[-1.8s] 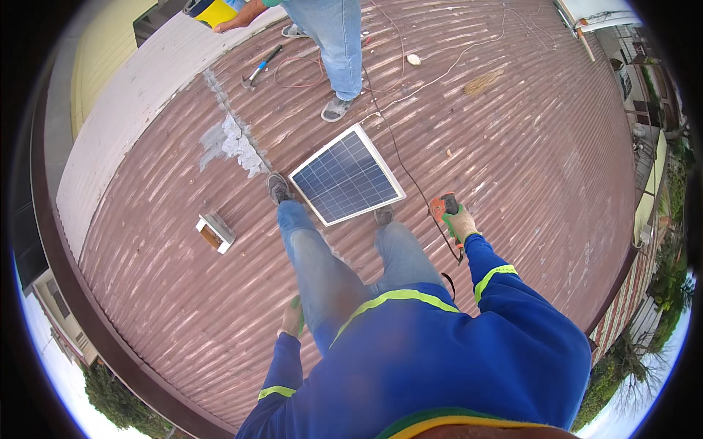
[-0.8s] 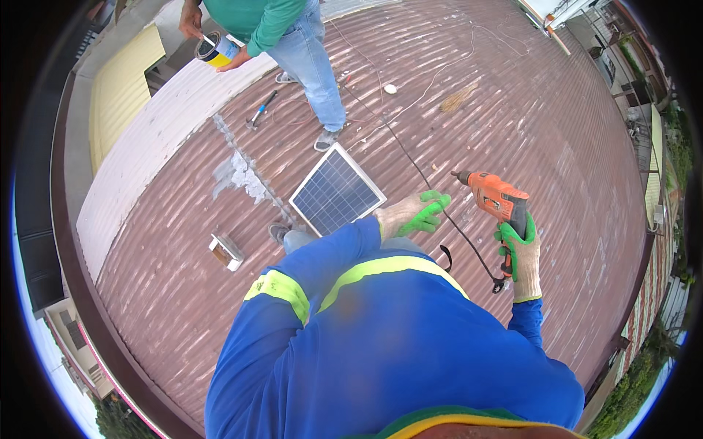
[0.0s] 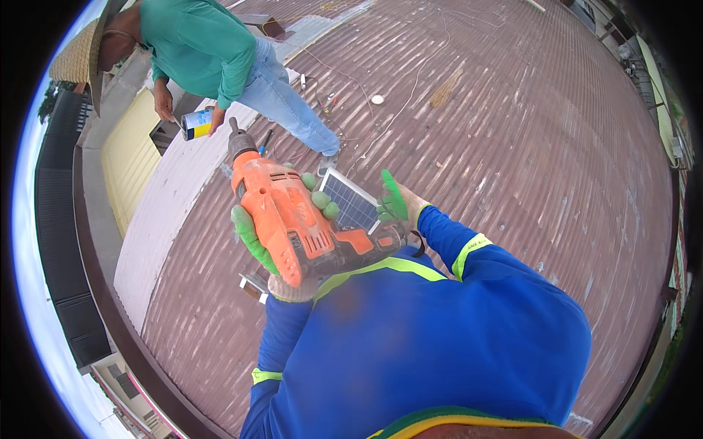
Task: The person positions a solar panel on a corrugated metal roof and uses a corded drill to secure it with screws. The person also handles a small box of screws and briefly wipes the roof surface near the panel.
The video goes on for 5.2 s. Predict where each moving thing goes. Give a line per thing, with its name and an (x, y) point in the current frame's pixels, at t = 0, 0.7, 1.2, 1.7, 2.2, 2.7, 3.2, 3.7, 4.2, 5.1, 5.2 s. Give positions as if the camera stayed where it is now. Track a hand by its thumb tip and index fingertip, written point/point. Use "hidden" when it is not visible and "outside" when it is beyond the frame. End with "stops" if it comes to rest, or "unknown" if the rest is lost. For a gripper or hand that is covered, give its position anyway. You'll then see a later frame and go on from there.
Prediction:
orange corded drill: (288, 214) (221, 402) (226, 401) (238, 384) (265, 398) (293, 371) (331, 389) (364, 391) (381, 363) (432, 362) (433, 362)
black power cord: (417, 239) (346, 124) (363, 97) (430, 199) (424, 228) (459, 204) (424, 201) (423, 217) (419, 227) stops
white power strip: hidden (313, 79) (428, 185) hidden hidden hidden hidden hidden hidden hidden hidden
left hand: (230, 217)/(287, 179) (209, 386)/(203, 389) (213, 389)/(221, 394) (234, 371)/(225, 372) (255, 419)/(243, 398) (277, 389)/(275, 368) (319, 405)/(319, 389) (347, 404)/(351, 391) (370, 360)/(372, 360) (416, 366)/(418, 353) (417, 366)/(419, 353)
right hand: (381, 173)/(384, 182) outside outside (464, 175)/(468, 167) (456, 206)/(455, 203) (457, 205)/(460, 203) (421, 212)/(426, 204) (415, 221)/(419, 214) (419, 216)/(423, 213) (412, 247)/(416, 239) (413, 247)/(418, 239)

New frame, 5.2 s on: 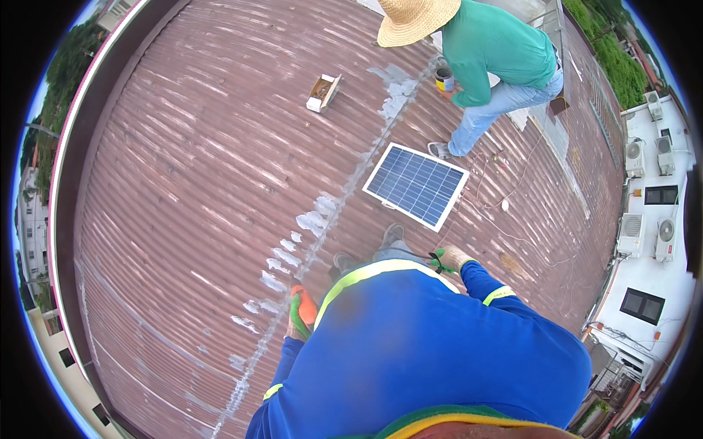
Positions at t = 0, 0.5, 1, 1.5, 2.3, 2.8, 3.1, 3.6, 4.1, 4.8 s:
orange corded drill: (304, 305) (307, 310) (303, 317) (285, 322) (258, 300) (226, 278) (230, 270) (202, 236) (151, 182) (133, 95)
black power cord: (415, 255) (409, 251) (402, 255) (357, 265) (254, 164) (266, 104) (274, 75) (286, 39) (291, 119) (283, 103)
left hand: (297, 290)/(308, 287) (294, 299)/(308, 299) (292, 306)/(305, 307) (272, 314)/(291, 311) (237, 290)/(260, 280) (200, 281)/(219, 255) (205, 274)/(222, 249) (179, 239)/(199, 218) (135, 180)/(156, 171) (123, 87)/(142, 86)
right hand: (432, 262)/(436, 264) (435, 257)/(434, 261) (422, 257)/(427, 253) (381, 275)/(389, 275) (254, 13)/(248, 24) unknown

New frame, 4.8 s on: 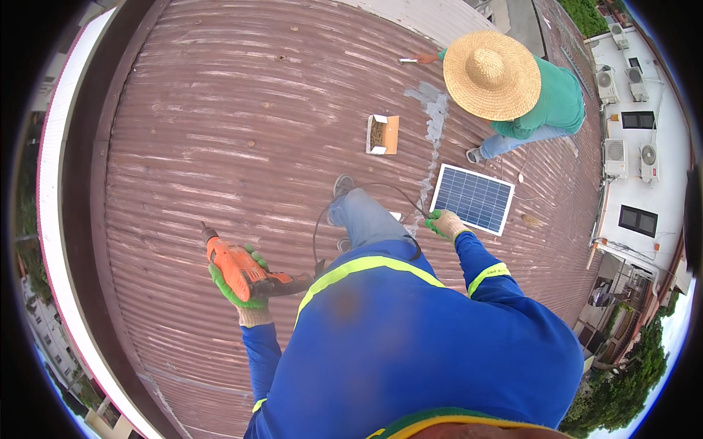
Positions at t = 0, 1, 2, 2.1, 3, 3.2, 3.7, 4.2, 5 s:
orange corded drill: (239, 270) (183, 208) (169, 194) (168, 190) (253, 173) (251, 170) (267, 162) (257, 160) (245, 155)
black power cord: (384, 184) (193, 75) (169, 85) (187, 92) (294, 186) stops
cardboard box of screws: (382, 134) (382, 134) (382, 134) (382, 134) (385, 135) (380, 133) (278, 132) (275, 132) (280, 138)
white power strip: (395, 216) (371, 150) (266, 137) (273, 141) (312, 184) stops
left hand: (209, 268)/(233, 246) (157, 204)/(186, 182) (144, 191)/(177, 170) (144, 187)/(177, 167) (239, 159)/(259, 173) (237, 156)/(257, 169) (259, 151)/(275, 162) (247, 149)/(266, 159) (236, 147)/(255, 154)
right hand: (426, 224)/(431, 225) (176, 32)/(184, 33) (124, 63)/(136, 56) (154, 69)/(165, 62) (370, 148)/(379, 145) (374, 145)/(378, 143) (289, 153)/(286, 146) (288, 135)/(289, 127) (291, 147)/(289, 144)

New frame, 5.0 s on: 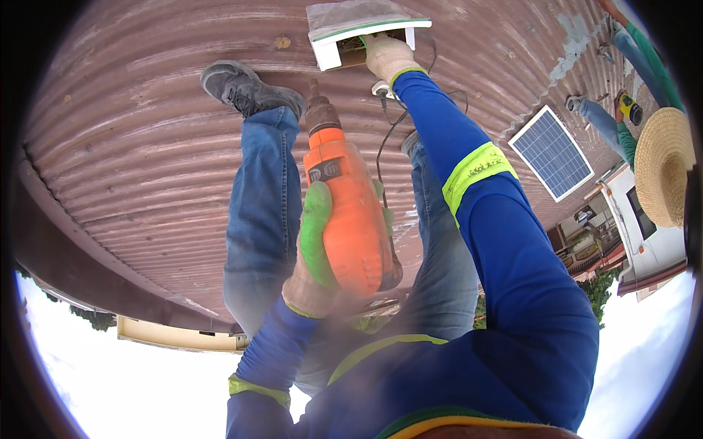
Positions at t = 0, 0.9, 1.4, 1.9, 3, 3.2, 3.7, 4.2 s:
orange corded drill: (346, 209) (338, 209) (347, 206) (347, 202) (342, 151) (354, 142) stops
small metal screw: hidden hidden hidden hidden (421, 140) (413, 146) (413, 180) (419, 183)
left hand: (311, 185)/(360, 175) (303, 185)/(361, 180) (314, 179)/(367, 175) (309, 177)/(369, 176) (287, 122)/(341, 105) (303, 114)/(358, 102) (299, 116)/(358, 98) (295, 117)/(354, 94)
right hand: (373, 49)/(365, 36) (365, 40)/(365, 34) (360, 45)/(365, 38) (350, 46)/(356, 36) (425, 151)/(421, 134) (416, 161)/(410, 145) (398, 205)/(397, 161) (390, 235)/(421, 164)

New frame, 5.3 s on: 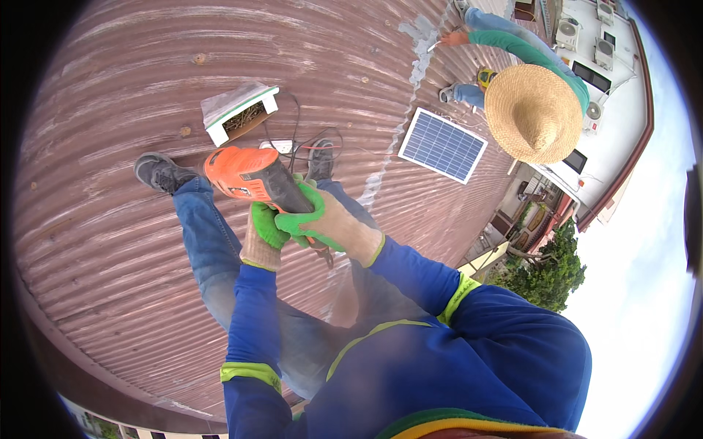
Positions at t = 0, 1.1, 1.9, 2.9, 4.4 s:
orange corded drill: (250, 176) (337, 188) (316, 205) (315, 235) (296, 241)
small metal screw: hidden (234, 184) (229, 183) (219, 176) (214, 180)
left hand: (268, 186)/(290, 179) (238, 187)/(240, 182) (218, 186)/(222, 179) (219, 179)/(232, 178) (213, 183)/(225, 182)
right hand: (279, 221)/(278, 200) (359, 226)/(355, 205) (354, 256)/(340, 227) (365, 250)/(345, 219) (344, 258)/(325, 226)

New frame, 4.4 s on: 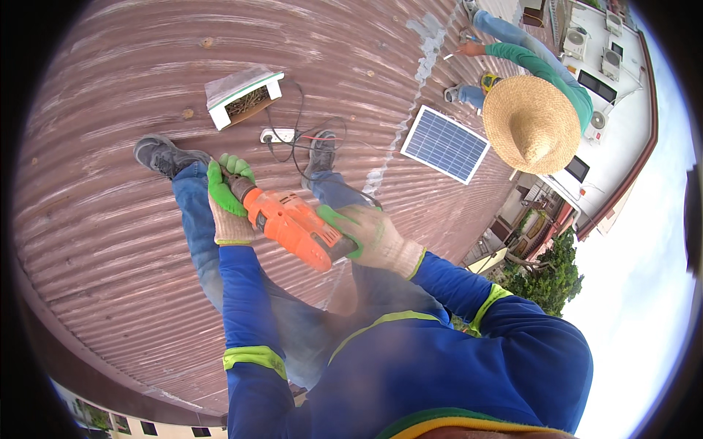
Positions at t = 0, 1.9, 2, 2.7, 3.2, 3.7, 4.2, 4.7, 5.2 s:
orange corded drill: (292, 225) (288, 220) (288, 220) (289, 215) stops
right hand: (341, 244)/(322, 209) (339, 236)/(319, 200) (339, 236)/(319, 200) (340, 232)/(320, 195) (338, 234)/(319, 197) (339, 238)/(317, 196) (338, 234)/(314, 193) (339, 232)/(316, 192) (335, 228)/(317, 192)

